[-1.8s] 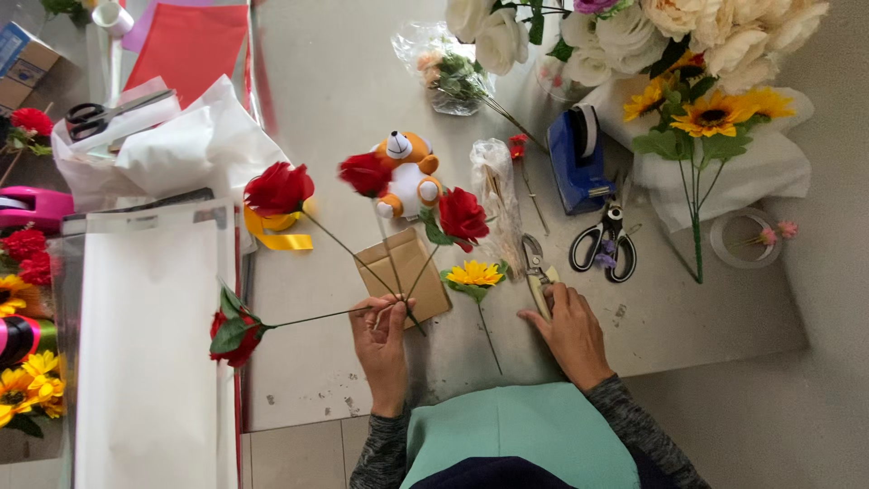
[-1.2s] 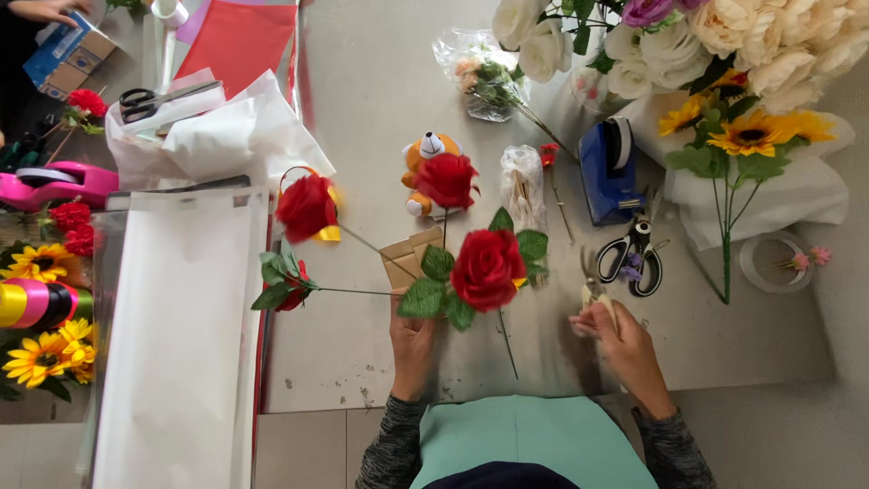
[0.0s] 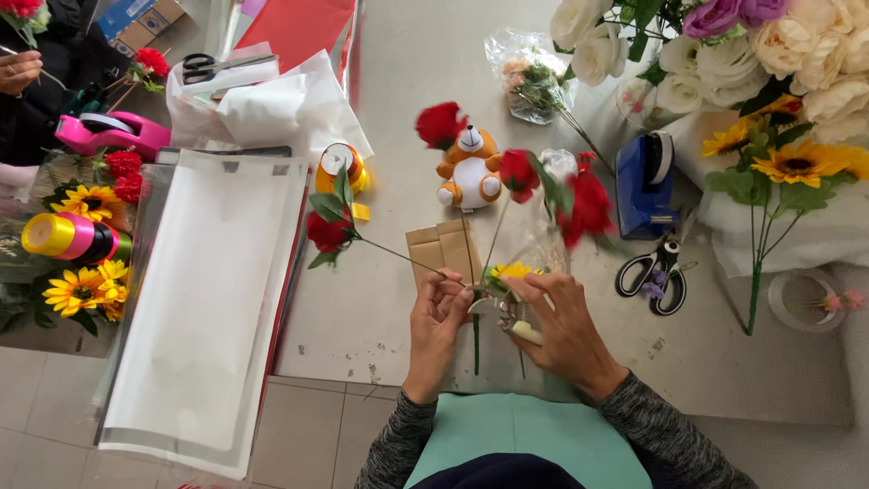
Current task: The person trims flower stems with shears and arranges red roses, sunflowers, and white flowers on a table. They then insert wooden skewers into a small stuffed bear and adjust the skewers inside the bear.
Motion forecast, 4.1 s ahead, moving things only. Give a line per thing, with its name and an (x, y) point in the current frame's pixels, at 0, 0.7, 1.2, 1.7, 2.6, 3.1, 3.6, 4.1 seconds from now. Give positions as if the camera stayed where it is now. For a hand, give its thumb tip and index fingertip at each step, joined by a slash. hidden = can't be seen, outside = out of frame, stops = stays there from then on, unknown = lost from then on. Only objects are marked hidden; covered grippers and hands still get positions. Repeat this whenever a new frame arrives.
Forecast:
cream-handled pruning shears: (508, 315) (492, 306) (469, 298) (470, 295) (510, 308) (530, 292) (532, 293) (545, 285)
bunch of red roses: (468, 217) (453, 209) (447, 207) (466, 212) (436, 212) (446, 208) (479, 169) (513, 178)
left hand: (467, 290)/(459, 277) (459, 280)/(450, 268) (413, 281)/(439, 265) (432, 301)/(438, 285) (424, 297)/(438, 276) (449, 284)/(464, 285) (464, 295)/(482, 276) (485, 291)/(496, 275)
right hand: (501, 330)/(506, 282) (499, 319)/(490, 281) (491, 307)/(473, 276) (470, 311)/(471, 282) (508, 271)/(488, 295) (509, 299)/(493, 274) (525, 308)/(531, 276) (540, 302)/(554, 267)

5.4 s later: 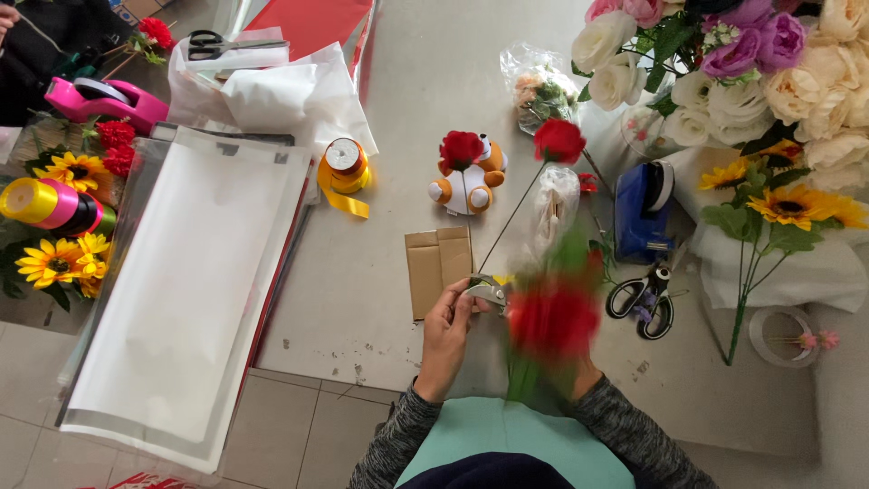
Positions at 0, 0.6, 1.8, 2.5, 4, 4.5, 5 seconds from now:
cream-handled pruning shears: (494, 295) (472, 303) (548, 341) (566, 328) (587, 347) stops
bunch of red roses: (516, 224) (473, 200) (410, 167) (548, 162) outside outside outside
left hand: (468, 293)/(476, 278) (446, 294)/(453, 283) (413, 292)/(417, 273) (500, 305)/(516, 293) unknown
right hand: (503, 296)/(518, 279) (488, 309)/(491, 293) (536, 352)/(545, 358) (567, 341)/(584, 308) outside outside outside

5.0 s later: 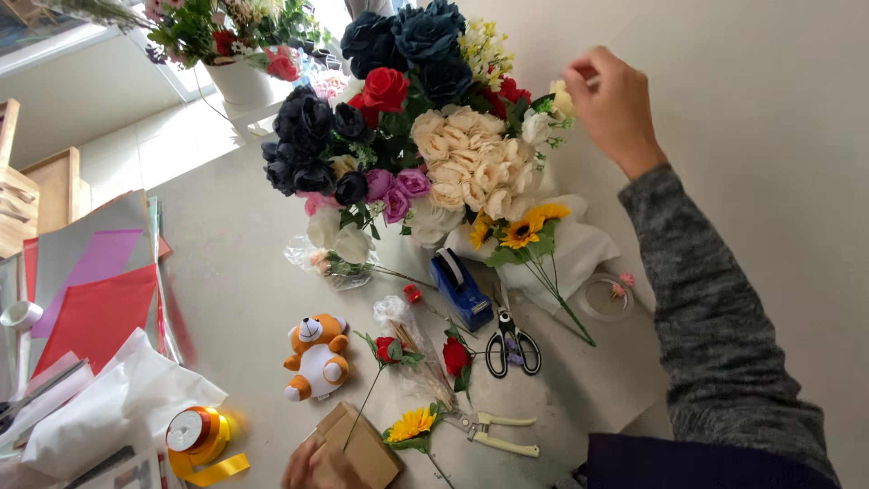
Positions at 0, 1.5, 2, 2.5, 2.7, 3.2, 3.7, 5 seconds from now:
white rose sprigs: hidden (593, 185) (544, 142) (583, 269) (450, 374) (344, 437) (385, 404) (419, 354)
left hand: (339, 430)/(309, 431) (502, 205)/(513, 179) (500, 211)/(509, 185) (450, 333)/(461, 296) (461, 438)/(458, 389) (382, 468)/(404, 459) (419, 434)/(430, 408) outside/(407, 483)
right hand: (566, 71)/(571, 79) (595, 156)/(606, 150) (558, 139)/(560, 132) (586, 284)/(578, 269) (450, 381)/(443, 362) (422, 413)/(416, 375) (435, 462)/(428, 447) (477, 402)/(473, 384)

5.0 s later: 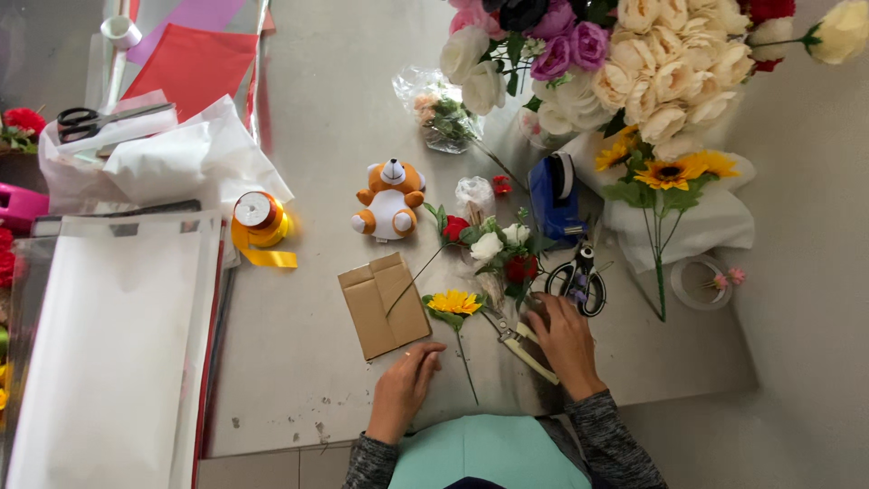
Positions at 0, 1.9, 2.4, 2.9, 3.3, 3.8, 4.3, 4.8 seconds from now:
bunch of small white-yellow flowers: hidden hidden (592, 213) (374, 234) (381, 234) (327, 257) (318, 256) (337, 250)
left hand: (434, 358)/(442, 350) (403, 304)/(418, 287) (471, 356)/(478, 327) (350, 370)/(373, 363) (348, 360)/(366, 359) (348, 373)/(356, 367) (344, 354)/(350, 353) (350, 347)/(367, 350)

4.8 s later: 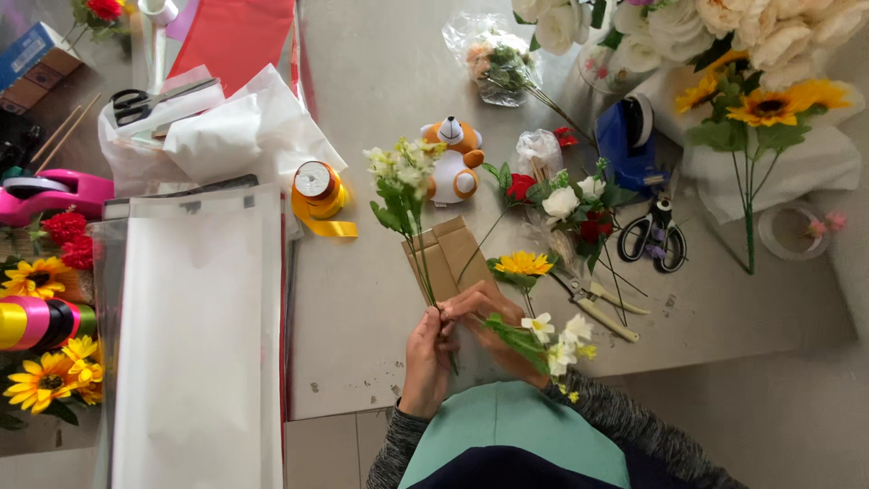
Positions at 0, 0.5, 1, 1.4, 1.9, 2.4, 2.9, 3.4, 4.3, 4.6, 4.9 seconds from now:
cream-handled pruning shears: (593, 300) (593, 300) (589, 295) (579, 299) (578, 308) (548, 320) (539, 309) (535, 298) (495, 306) stops
bunch of small white-yellow flowers: (414, 211) (452, 192) (444, 171) (422, 189) (422, 202) (445, 184) (504, 167) (538, 179) (498, 179) (506, 191) (503, 194)
left hand: (432, 309)/(448, 311) (439, 308)/(451, 325) (443, 294)/(454, 304) (440, 312)/(451, 323) (446, 321)/(456, 327) (464, 317)/(469, 324) (482, 305)/(489, 299) (490, 293)/(499, 295) (470, 292)/(476, 288) (467, 299)/(473, 295) (467, 303)/(473, 298)
right hand: (450, 318)/(448, 314) (571, 303)/(570, 298) (603, 320)/(610, 316) (587, 311)/(574, 320) (589, 327)/(567, 317) (554, 341)/(536, 332) (537, 327)/(534, 287) (534, 317)/(535, 276) (509, 318)/(509, 284) (508, 324)/(507, 290) (503, 325)/(507, 291)

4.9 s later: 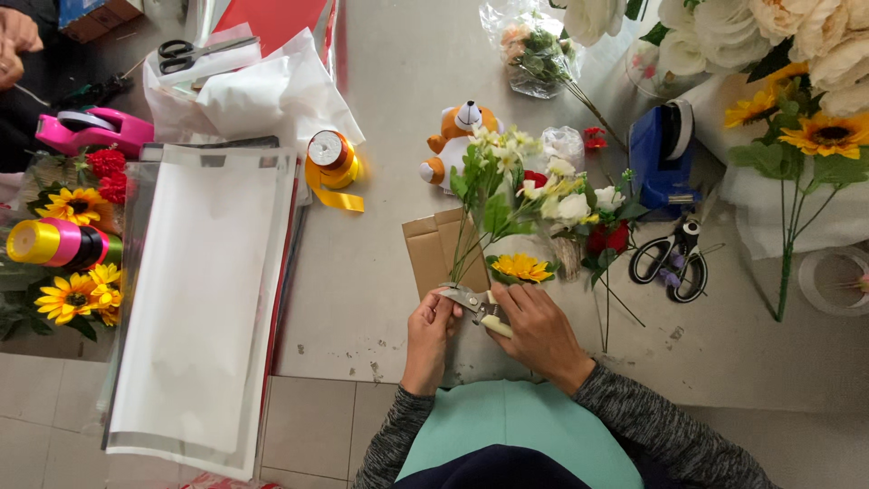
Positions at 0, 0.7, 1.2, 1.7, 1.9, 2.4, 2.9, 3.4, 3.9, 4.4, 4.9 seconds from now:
cream-handled pruning shears: (479, 308) (476, 309) (475, 310) (514, 282) (527, 290) (545, 288) (518, 303) (509, 290) (510, 284) (512, 287) (505, 294)
bunch of small white-yellow flowers: (505, 187) (492, 184) (490, 178) (418, 132) (428, 130) (442, 128) (485, 126) (513, 133) (525, 138) (523, 150) (529, 150)
left hand: (450, 293)/(458, 290) (445, 294)/(456, 302) (442, 292)/(454, 296) (410, 278)/(431, 268) (417, 280)/(439, 271) (425, 286)/(452, 275) (440, 288)/(462, 276) (448, 289)/(465, 276) (451, 290)/(467, 278) (451, 286)/(476, 282) (458, 284)/(481, 279)
right hand: (484, 322)/(493, 289) (484, 324)/(487, 300) (484, 327)/(488, 305) (491, 302)/(499, 303) (504, 307)/(500, 315) (522, 314)/(518, 263) (503, 312)/(507, 288) (497, 302)/(503, 270) (500, 291)/(508, 261) (499, 297)/(507, 269) (503, 309)/(507, 270)

